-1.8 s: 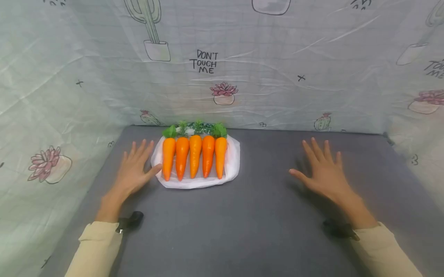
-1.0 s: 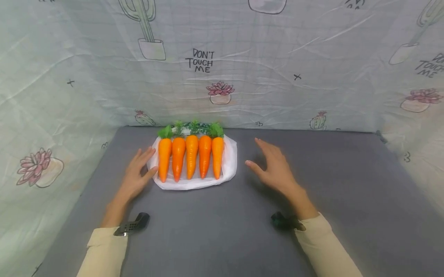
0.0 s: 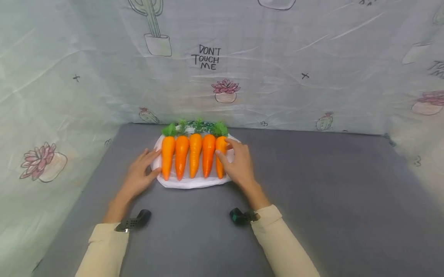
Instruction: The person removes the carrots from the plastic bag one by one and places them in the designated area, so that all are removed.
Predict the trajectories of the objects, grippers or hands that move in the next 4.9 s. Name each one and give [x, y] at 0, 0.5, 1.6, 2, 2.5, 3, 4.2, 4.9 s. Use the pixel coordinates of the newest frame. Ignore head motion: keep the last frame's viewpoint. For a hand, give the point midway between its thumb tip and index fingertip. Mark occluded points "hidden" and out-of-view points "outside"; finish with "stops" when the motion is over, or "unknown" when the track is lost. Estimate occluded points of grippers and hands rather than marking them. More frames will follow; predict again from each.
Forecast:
orange carrot with green top: [221, 152] [221, 152] [221, 152] [221, 153] [222, 151] [222, 149] [248, 139] [250, 145]
right hand: [220, 146] [218, 150] [217, 151] [221, 151] [223, 150] [224, 146] [248, 137] [250, 142]

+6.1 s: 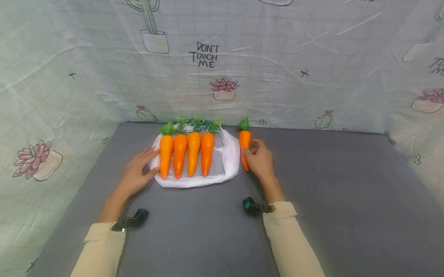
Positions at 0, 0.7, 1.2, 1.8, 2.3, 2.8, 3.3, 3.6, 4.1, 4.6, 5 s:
dark orange carrot with green top: [207, 152] [207, 152] [207, 152] [207, 152] [207, 152] [207, 151] [206, 152] [207, 152] [208, 148] [215, 144] [227, 142]
right hand: [249, 145] [248, 137] [226, 135] [211, 142] [206, 146] [205, 149] [206, 151] [206, 150] [208, 146] [215, 143] [227, 141]

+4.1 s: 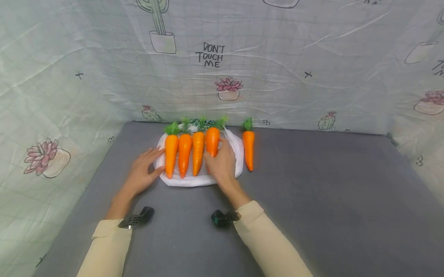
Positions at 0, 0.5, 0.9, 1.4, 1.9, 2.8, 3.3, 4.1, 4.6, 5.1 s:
dark orange carrot with green top: [212, 148] [220, 144] [231, 142] [248, 141] [258, 139] [264, 144] [264, 147] stops
right hand: [212, 145] [219, 142] [231, 140] [248, 137] [260, 137] [266, 143] [266, 146] [263, 147] stops

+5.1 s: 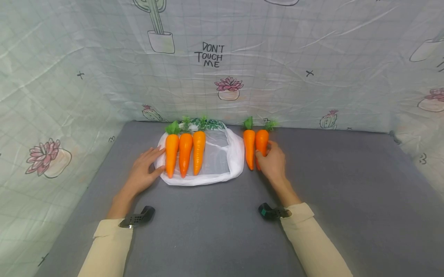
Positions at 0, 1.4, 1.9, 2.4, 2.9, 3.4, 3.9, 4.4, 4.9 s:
right hand: [263, 146] [262, 147] [263, 146] [253, 136] [227, 137] [207, 143] [199, 151] [197, 154] [196, 155]

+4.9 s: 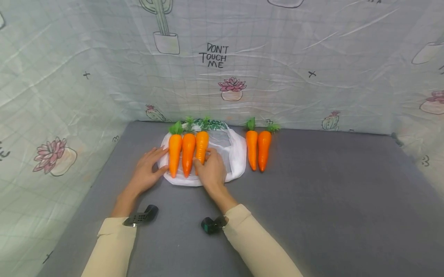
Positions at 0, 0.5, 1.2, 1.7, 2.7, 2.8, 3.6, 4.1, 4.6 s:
light orange carrot with green top: [201, 151] [202, 150] [203, 150] [204, 144] [227, 137] [230, 137] [257, 138] [275, 138] [283, 143]
right hand: [199, 154] [201, 154] [202, 154] [203, 149] [228, 142] [231, 142] [259, 143] [277, 144] [285, 147]

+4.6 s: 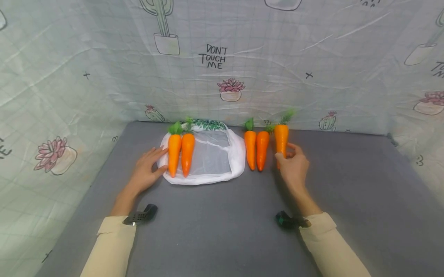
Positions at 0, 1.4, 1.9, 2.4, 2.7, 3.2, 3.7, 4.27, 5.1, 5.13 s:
light orange carrot with green top: [281, 145] [275, 151] stops

